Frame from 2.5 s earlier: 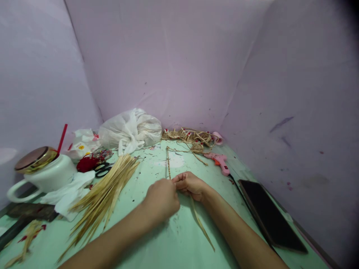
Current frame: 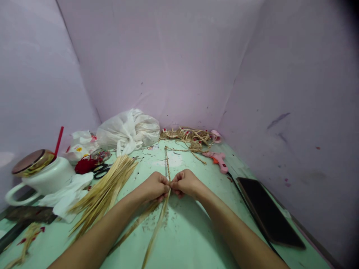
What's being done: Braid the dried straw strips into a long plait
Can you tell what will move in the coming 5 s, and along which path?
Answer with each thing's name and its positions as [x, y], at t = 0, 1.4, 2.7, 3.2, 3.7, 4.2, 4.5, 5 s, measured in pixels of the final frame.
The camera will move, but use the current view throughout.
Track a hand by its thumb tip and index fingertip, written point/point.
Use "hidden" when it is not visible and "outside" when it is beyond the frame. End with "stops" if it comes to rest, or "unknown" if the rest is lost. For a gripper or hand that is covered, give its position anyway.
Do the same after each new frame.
single dried straw strip: hidden hidden hidden [116, 199] [156, 136] [211, 209] [205, 212] [199, 217]
left hand: [167, 192]/[168, 196] [173, 189]/[174, 189] unknown
right hand: [173, 188]/[173, 188] [174, 186]/[174, 184] [139, 167]/[139, 167] [124, 177]/[125, 177] [155, 145]/[157, 142] [185, 187]/[183, 189] [183, 187]/[179, 189] [178, 188]/[179, 188]

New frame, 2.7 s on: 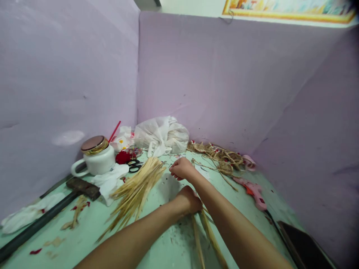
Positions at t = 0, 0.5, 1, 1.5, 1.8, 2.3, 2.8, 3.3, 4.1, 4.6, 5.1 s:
single dried straw strip: hidden [146, 196] [202, 149] [249, 247] [240, 247] [232, 251] [208, 211] [207, 209] [212, 213] [243, 242] [230, 227]
right hand: [170, 172]/[171, 173] [155, 178]/[157, 178] [200, 157]/[200, 154] [217, 210]/[213, 210] [215, 208]/[208, 208] [209, 207]/[208, 207] [212, 210]/[208, 208] [209, 205]/[204, 206] [205, 202]/[206, 207] [204, 209]/[204, 212] [205, 206]/[207, 207]

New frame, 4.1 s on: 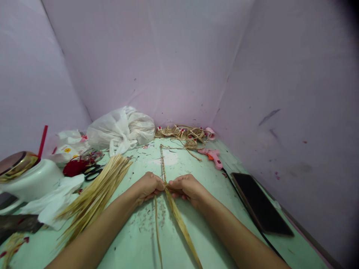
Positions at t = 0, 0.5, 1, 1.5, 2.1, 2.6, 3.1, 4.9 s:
braided straw plait with loose ends: [165, 182] [165, 182] [164, 179] [166, 178] [166, 182] [166, 183] [167, 181] [169, 193]
single dried straw strip: [176, 191] [203, 204] [190, 197] hidden hidden hidden hidden hidden
right hand: [169, 183]/[170, 188] [171, 189]/[171, 192] [168, 187]/[169, 188] [166, 187]/[169, 189] [168, 189]/[170, 190] [168, 189]/[169, 189] [171, 191]/[171, 188] [173, 203]/[173, 208]

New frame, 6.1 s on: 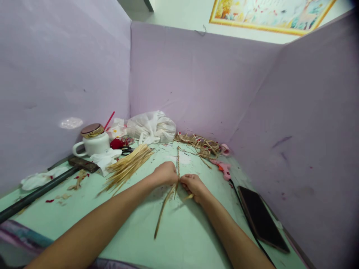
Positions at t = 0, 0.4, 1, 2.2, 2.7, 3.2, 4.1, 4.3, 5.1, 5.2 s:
braided straw plait with loose ends: [178, 176] [179, 169] [179, 175] [178, 176] [179, 169] [178, 169] [179, 176] stops
left hand: [174, 181]/[174, 183] [183, 187]/[181, 189] unknown
right hand: [181, 181]/[184, 183] [181, 181]/[183, 183] [181, 181]/[181, 183] [178, 181]/[180, 183] [181, 182]/[182, 182] [180, 184]/[181, 182] [179, 182]/[180, 181] [179, 184]/[180, 183] [180, 180]/[183, 186] [183, 174]/[185, 177]

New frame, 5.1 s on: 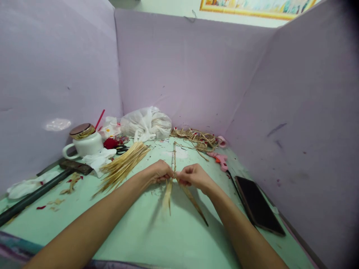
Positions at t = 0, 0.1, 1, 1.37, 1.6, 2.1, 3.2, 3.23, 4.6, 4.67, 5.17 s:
left hand: [174, 177]/[171, 175] [174, 177]/[172, 176] [178, 186]/[177, 185] [175, 174]/[173, 179] [174, 178]/[175, 179] [175, 180]/[179, 180] [175, 179]/[172, 178] [174, 179]/[171, 178] [173, 173]/[172, 178] [174, 177]/[174, 181] [172, 182]/[171, 184]
right hand: [177, 175]/[180, 181] [180, 169]/[182, 172] [178, 179]/[178, 178] [177, 178]/[177, 180] [175, 176]/[177, 179] [175, 178]/[178, 180] [176, 184]/[176, 189] [177, 180]/[177, 184] [175, 180]/[175, 181] [175, 181]/[175, 181] [179, 182]/[176, 184]

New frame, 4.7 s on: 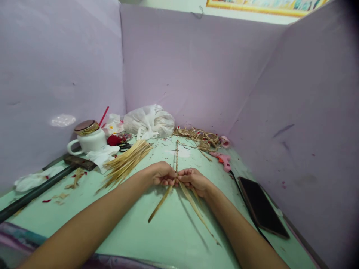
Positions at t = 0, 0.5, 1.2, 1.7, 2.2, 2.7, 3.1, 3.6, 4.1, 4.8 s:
left hand: [177, 176]/[177, 179] [174, 180]/[174, 183] [177, 179]/[173, 180] [172, 181]/[171, 185] [179, 192]/[179, 192] [175, 179]/[177, 182] [176, 180]/[174, 182] [176, 183]/[175, 183] [177, 179]/[172, 178] [174, 182]/[172, 183]
right hand: [178, 179]/[177, 179] [182, 181]/[178, 183] [182, 169]/[183, 173] [178, 181]/[180, 182] [178, 184]/[179, 182] [175, 178]/[178, 181] [177, 178]/[179, 181] [182, 182]/[183, 185] [179, 176]/[182, 183] [179, 182]/[180, 181]

